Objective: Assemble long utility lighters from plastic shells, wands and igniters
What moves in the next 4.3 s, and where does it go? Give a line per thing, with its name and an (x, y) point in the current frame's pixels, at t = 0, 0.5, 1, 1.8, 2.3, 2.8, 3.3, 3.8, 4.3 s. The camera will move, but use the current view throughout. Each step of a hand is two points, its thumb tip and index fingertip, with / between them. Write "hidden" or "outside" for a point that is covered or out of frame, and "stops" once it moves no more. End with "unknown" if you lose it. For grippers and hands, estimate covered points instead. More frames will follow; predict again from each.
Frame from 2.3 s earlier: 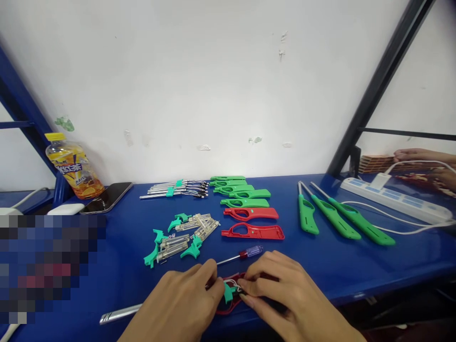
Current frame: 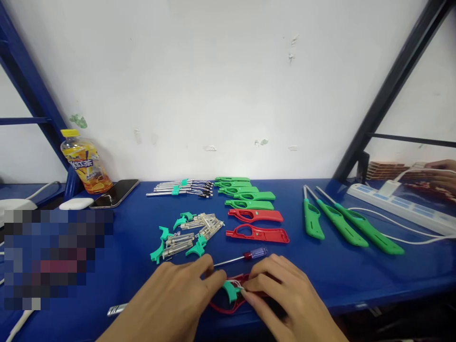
clear plastic fuel cartridge: hidden hidden hidden (217, 209) (213, 212) (211, 213) (206, 215) (203, 220) (203, 221)
left hand: (187, 288)/(221, 283) (171, 245)/(182, 247) (148, 242)/(152, 254) (158, 232)/(179, 230) (166, 230)/(177, 234) (170, 232)/(175, 238) (170, 225)/(171, 231) (181, 228)/(183, 233) (191, 224)/(192, 227)
right hand: (248, 288)/(246, 297) (253, 266)/(250, 276) (218, 229)/(205, 224) (227, 213)/(217, 211) (223, 212)/(212, 210) (220, 212)/(209, 210) (216, 209)/(209, 207) (211, 212)/(210, 212) (213, 210)/(210, 212)

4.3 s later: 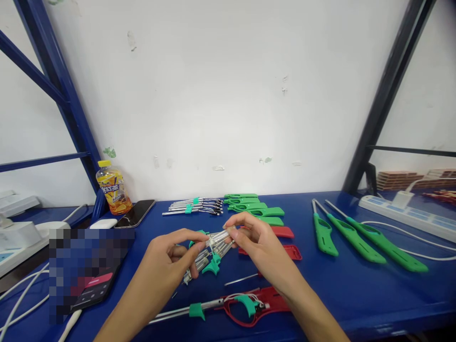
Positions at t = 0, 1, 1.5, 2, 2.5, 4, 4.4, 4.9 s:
red lighter body with metal wand and green trigger: (244, 306) (244, 306) (244, 306) (244, 306) (244, 306) (244, 306) (244, 306) (257, 304)
clear plastic fuel cartridge: (219, 237) (219, 236) (221, 237) (222, 238) (220, 243) (224, 241) (253, 234) (277, 236)
left hand: (209, 240)/(209, 243) (209, 237)/(207, 239) (212, 241)/(210, 242) (218, 239)/(208, 249) (216, 241)/(193, 255) (211, 239)/(192, 253) (231, 257)/(231, 260) (252, 284)/(261, 295)
right hand: (228, 228)/(225, 229) (228, 226)/(224, 228) (230, 225)/(223, 224) (231, 222)/(218, 228) (223, 232)/(216, 242) (218, 245)/(214, 242) (248, 238)/(245, 243) (273, 237)/(273, 242)

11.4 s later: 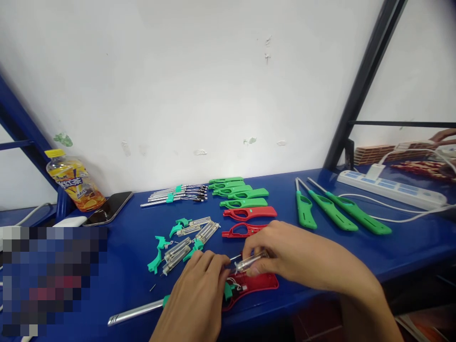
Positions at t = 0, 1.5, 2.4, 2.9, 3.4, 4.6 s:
clear plastic fuel cartridge: (249, 262) (248, 271) (247, 272) (246, 272) (246, 274) (251, 277)
left hand: (219, 270)/(232, 269) (223, 297)/(228, 288) (222, 297)/(229, 290) (222, 296)/(230, 288) (221, 297)/(229, 290) (208, 299)/(235, 283)
right hand: (249, 269)/(248, 268) (255, 269)/(248, 276) (256, 270)/(249, 280) (252, 265)/(249, 279) (250, 270)/(245, 283) (261, 272)/(246, 274)

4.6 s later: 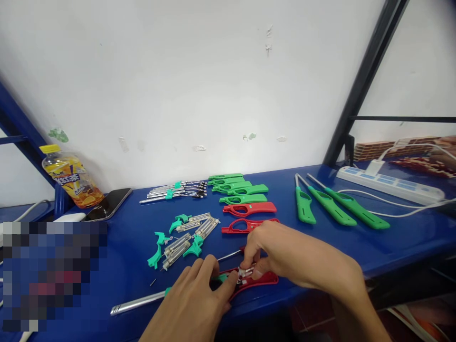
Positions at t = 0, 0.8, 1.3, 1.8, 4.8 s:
red plastic shell cover: (244, 226) (244, 226) (251, 226) (250, 226) (241, 277)
left hand: (207, 293)/(235, 277) (210, 297)/(232, 285) (182, 280)/(196, 284) (186, 282)/(200, 281) unknown
right hand: (260, 266)/(246, 269) (247, 246)/(244, 251) (266, 228)/(254, 215) (264, 231)/(258, 223) (246, 285)/(240, 262)

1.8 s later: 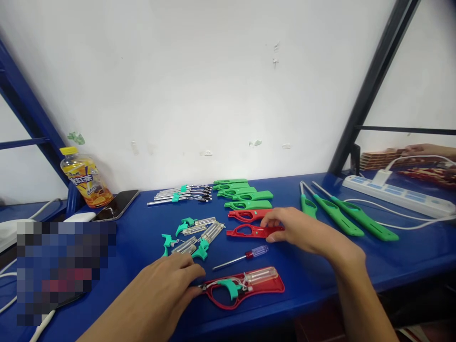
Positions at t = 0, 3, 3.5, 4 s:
red plastic shell cover: (255, 232) (249, 282) stops
right hand: (269, 238)/(263, 229) (252, 291)/(246, 268) (253, 291)/(246, 268) (258, 284)/(250, 271)

